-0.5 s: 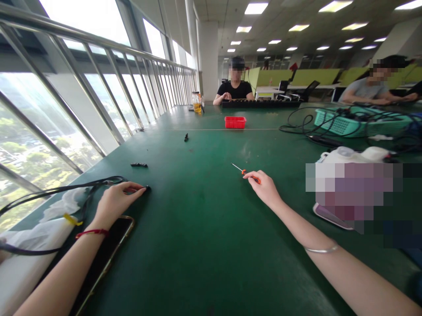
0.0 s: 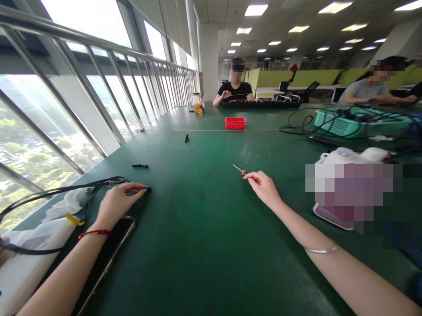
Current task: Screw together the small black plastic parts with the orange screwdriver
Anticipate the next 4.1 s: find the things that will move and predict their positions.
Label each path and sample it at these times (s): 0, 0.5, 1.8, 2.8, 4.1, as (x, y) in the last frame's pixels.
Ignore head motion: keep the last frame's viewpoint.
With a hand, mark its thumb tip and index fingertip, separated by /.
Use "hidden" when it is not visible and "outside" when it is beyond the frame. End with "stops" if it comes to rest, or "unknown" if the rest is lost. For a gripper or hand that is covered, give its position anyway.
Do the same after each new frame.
orange screwdriver: (245, 173) (248, 173) (245, 180) (241, 185) (250, 181)
small black plastic block: (146, 190) (146, 189) (224, 187) stops
left hand: (147, 192)/(144, 190) (150, 190)/(145, 191) (227, 190)/(228, 189) stops
right hand: (250, 179)/(244, 180) (250, 179)/(244, 177) (244, 185)/(243, 180) (240, 189)/(240, 187) (250, 173)/(254, 180)

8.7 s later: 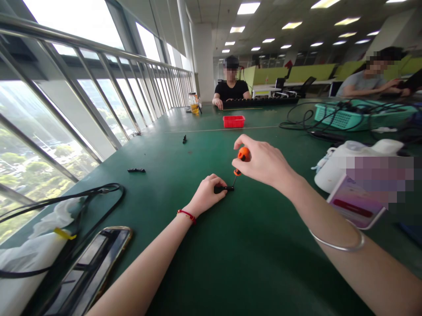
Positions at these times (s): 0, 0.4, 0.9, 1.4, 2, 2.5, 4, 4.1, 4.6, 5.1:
right hand: (234, 158)/(237, 156) (236, 157)/(239, 159) (235, 151)/(243, 162) (239, 156)/(240, 155) (234, 155)/(239, 159) (234, 150)/(242, 158) (230, 159)/(232, 155) (228, 160)/(231, 155) (226, 157)/(233, 159) (228, 160)/(230, 150)

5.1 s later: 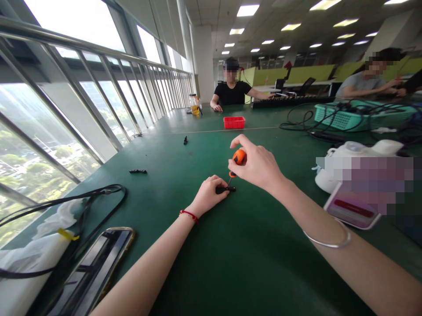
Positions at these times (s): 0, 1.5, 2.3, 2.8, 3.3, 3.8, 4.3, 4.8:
orange screwdriver: (235, 167) (235, 170) (234, 170) (233, 168) (229, 166) (239, 175) (237, 182) (238, 184)
right hand: (230, 161)/(231, 151) (224, 161)/(233, 160) (221, 163)/(229, 160) (224, 165)/(228, 159) (224, 169)/(230, 170) (239, 189)/(239, 183) (237, 192)/(237, 190) (237, 193)/(237, 190)

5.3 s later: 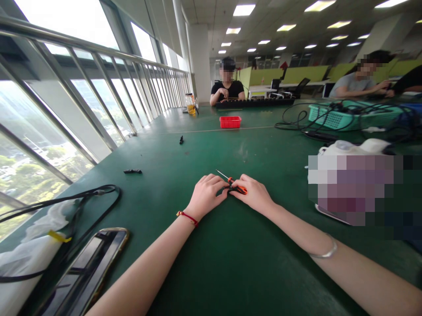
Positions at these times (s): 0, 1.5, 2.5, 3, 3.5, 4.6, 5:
orange screwdriver: (233, 183) (249, 172) (246, 174) (246, 173) (243, 173) (236, 178) (236, 178)
small black plastic block: (223, 190) (200, 180) (136, 197) (138, 197) (135, 199) (141, 198) (142, 197)
thin black plastic piece: hidden hidden hidden hidden (183, 191) (230, 188) (231, 188)
left hand: (226, 189)/(228, 188) (201, 186)/(201, 185) (134, 197)/(129, 197) (137, 197)/(136, 195) (184, 192)/(183, 194) (145, 191)/(138, 195) (142, 199)/(139, 198)
right hand: (231, 191)/(232, 189) (247, 177)/(243, 178) (246, 179)/(242, 180) (246, 179)/(243, 180) (243, 182)/(239, 181) (236, 191)/(234, 188) (236, 190)/(234, 188)

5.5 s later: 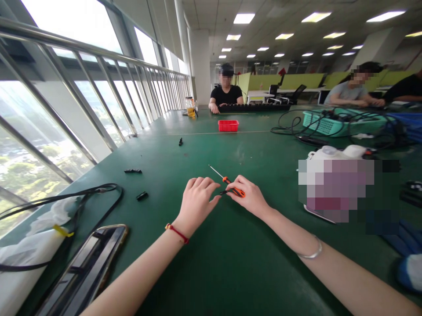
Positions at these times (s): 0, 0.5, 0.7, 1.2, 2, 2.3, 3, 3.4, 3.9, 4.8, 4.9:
orange screwdriver: (228, 183) (231, 179) (233, 177) (231, 178) (230, 180) (230, 179) (239, 178) (244, 177) (243, 176) (233, 167) (231, 167)
small black plastic block: (142, 196) (142, 196) (142, 196) (143, 195) (143, 195) (143, 196) (210, 186) (215, 189) stops
thin black plastic piece: (223, 192) (219, 187) (164, 171) hidden hidden hidden hidden hidden hidden hidden hidden
left hand: (218, 196)/(219, 189) (216, 186)/(216, 185) (168, 178)/(165, 177) (144, 195)/(139, 195) (143, 196)/(138, 197) (142, 197)/(138, 196) (213, 190)/(213, 189) (219, 190)/(219, 189) stops
right hand: (228, 193)/(226, 191) (230, 192)/(228, 187) (231, 190)/(229, 186) (231, 190)/(228, 187) (231, 191)/(228, 188) (231, 191)/(228, 188) (240, 183)/(242, 178) (243, 170)/(248, 173) (243, 168)/(247, 173) (227, 152)/(234, 160) (230, 156)/(230, 155)

